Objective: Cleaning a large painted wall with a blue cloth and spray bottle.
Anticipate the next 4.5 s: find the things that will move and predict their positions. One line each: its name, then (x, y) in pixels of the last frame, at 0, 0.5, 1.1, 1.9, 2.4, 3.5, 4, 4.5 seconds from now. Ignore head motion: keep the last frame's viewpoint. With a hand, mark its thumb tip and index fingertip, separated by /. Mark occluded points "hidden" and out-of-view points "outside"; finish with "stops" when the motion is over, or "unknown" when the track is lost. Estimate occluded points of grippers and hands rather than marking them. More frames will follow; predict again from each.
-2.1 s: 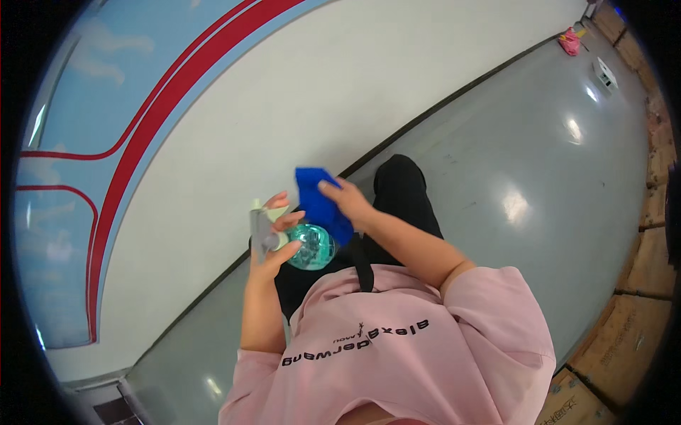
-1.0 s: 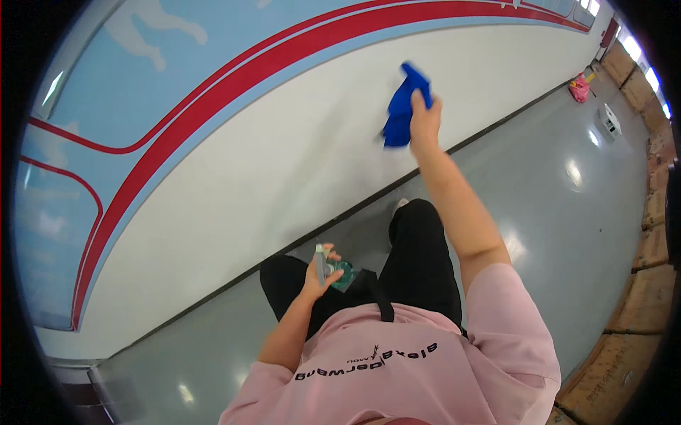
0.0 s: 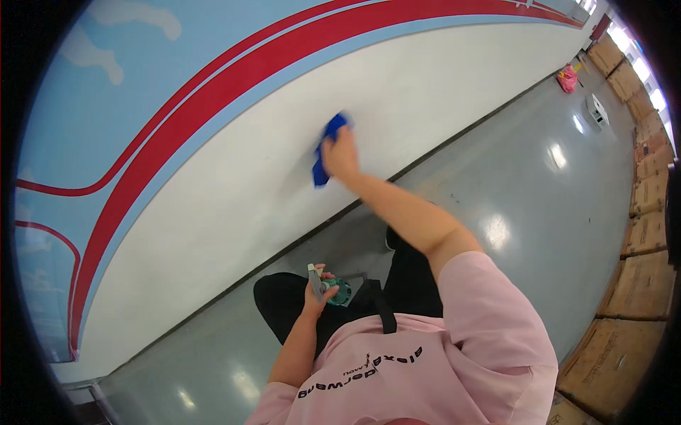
blue cleaning cloth: (328, 147) (375, 144) (238, 48) outside outside (79, 180) (98, 258) (125, 203)
teal spray bottle with grey trigger head: (330, 288) (335, 281) (336, 283) (335, 281) (333, 287) (344, 279) (339, 283) (299, 296)
left hand: (336, 288)/(321, 266) (343, 281)/(327, 258) (343, 285)/(330, 262) (340, 285)/(327, 262) (337, 290)/(324, 268) (352, 286)/(340, 259) (344, 282)/(331, 258) (305, 299)/(292, 275)
right hand: (325, 139)/(335, 130) (378, 131)/(380, 135) (234, 47)/(234, 5) outside unknown

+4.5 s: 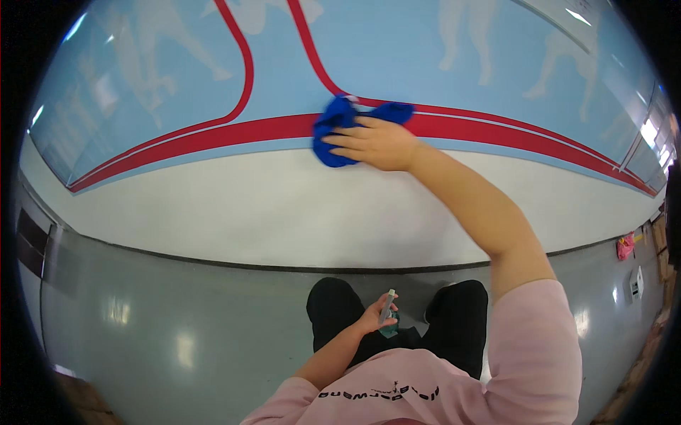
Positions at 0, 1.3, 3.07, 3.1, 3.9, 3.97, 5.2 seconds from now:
blue cleaning cloth: (349, 125) (547, 119) (538, 157) (529, 156) (458, 152) (457, 147) (450, 189)
teal spray bottle with grey trigger head: (388, 317) (410, 320) (393, 319) (393, 319) (406, 319) stops
left hand: (393, 321)/(394, 296) (411, 327)/(417, 302) (393, 327)/(398, 302) (394, 328)/(399, 302) (407, 328)/(413, 302) stops
right hand: (358, 151)/(332, 148) (543, 120)/(553, 108) (551, 152)/(550, 159) (542, 150)/(542, 158) (461, 168)/(457, 147) (459, 163)/(454, 142) (438, 194)/(439, 183)

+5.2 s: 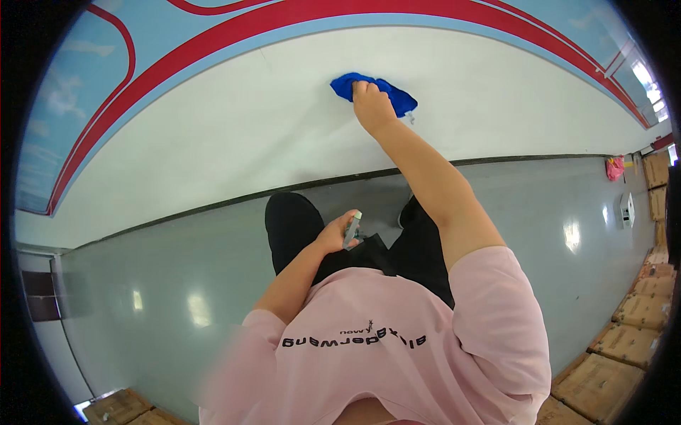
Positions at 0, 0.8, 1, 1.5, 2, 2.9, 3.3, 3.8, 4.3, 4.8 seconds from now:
blue cleaning cloth: (372, 91) (384, 102) (381, 55) (367, 76) (440, 80) (482, 93) (434, 109) (287, 67) (297, 120) (492, 189)
left hand: (353, 242)/(354, 213) (353, 243)/(356, 214) (352, 243)/(354, 213) (352, 244)/(356, 218) (348, 247)/(352, 220) (344, 248)/(347, 220) (354, 246)/(359, 220) (359, 248)/(365, 222) (356, 250)/(359, 223) (355, 243)/(356, 214)
right hand: (359, 98)/(358, 87) (377, 112)/(371, 96) (391, 73)/(385, 48) (367, 87)/(359, 72) (441, 92)/(453, 76) (473, 95)/(489, 95) (429, 104)/(438, 103) (286, 81)/(271, 65) (283, 130)/(272, 128) (494, 179)/(493, 179)

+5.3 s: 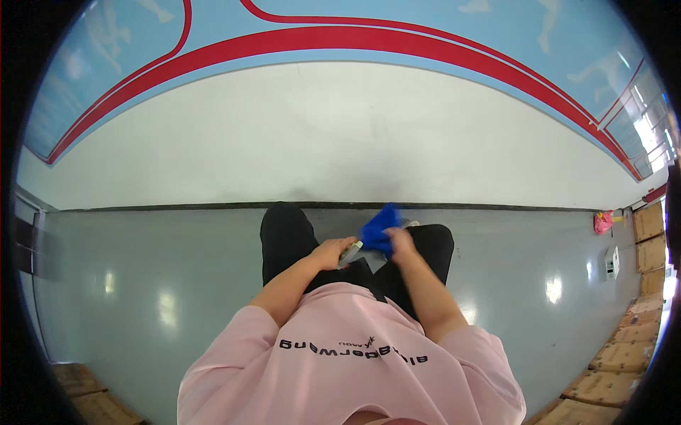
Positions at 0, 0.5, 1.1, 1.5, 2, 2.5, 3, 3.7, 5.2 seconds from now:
blue cleaning cloth: (380, 229) (374, 240) (366, 213) (355, 221) (332, 282) (366, 246) (400, 207) (488, 61) (458, 73)
teal spray bottle with grey trigger head: (349, 254) (342, 259) (334, 255) (330, 254) (340, 246) (367, 213) (367, 203) (375, 206) (368, 205)
left hand: (344, 263)/(354, 239) (338, 265)/(348, 244) (344, 251)/(344, 225) (341, 248)/(340, 235) (349, 239)/(352, 225) (372, 209)/(376, 191) (367, 193)/(362, 175) (379, 203)/(372, 182) (371, 202)/(364, 183)
right hand: (383, 228)/(381, 228) (378, 236)/(375, 233) (367, 220)/(364, 204) (355, 227)/(355, 213) (330, 277)/(329, 278) (375, 247)/(375, 251) (401, 206)/(405, 208) (480, 61)/(493, 62) (453, 77)/(458, 67)

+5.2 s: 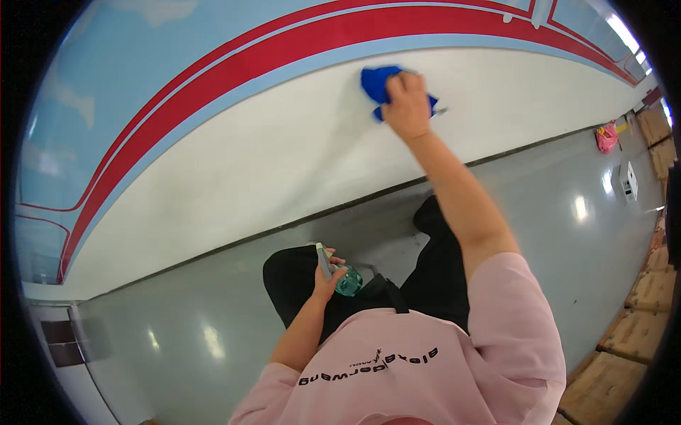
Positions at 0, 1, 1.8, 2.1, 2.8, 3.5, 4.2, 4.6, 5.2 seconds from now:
blue cleaning cloth: (389, 90) (413, 174) (355, 146) (358, 167) (324, 184) (352, 187) (352, 178) (357, 184) (311, 184)
right hand: (386, 99)/(385, 85) (410, 163)/(413, 149) (347, 142)/(360, 133) (364, 154)/(372, 144) (329, 165)/(332, 171) (350, 170)/(356, 174) (355, 155)/(355, 164) (360, 166)/(364, 171) (309, 162)/(310, 169)

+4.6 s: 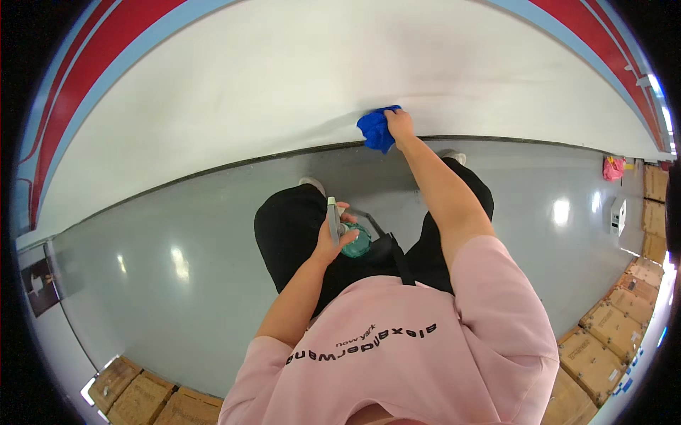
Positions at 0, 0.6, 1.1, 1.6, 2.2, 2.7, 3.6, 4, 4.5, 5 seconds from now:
blue cleaning cloth: (377, 127) (330, 119) (321, 115) (351, 126) (364, 119) (349, 114) (422, 112) (433, 70) (401, 60) (391, 99)
right hand: (385, 110)/(387, 116) (335, 94)/(333, 100) (323, 91)/(323, 96) (352, 93)/(349, 98) (365, 93)/(363, 99) (356, 82)/(355, 87) (424, 91)/(425, 96) (453, 34)/(441, 46) (420, 18)/(411, 25) (397, 67)/(394, 73)

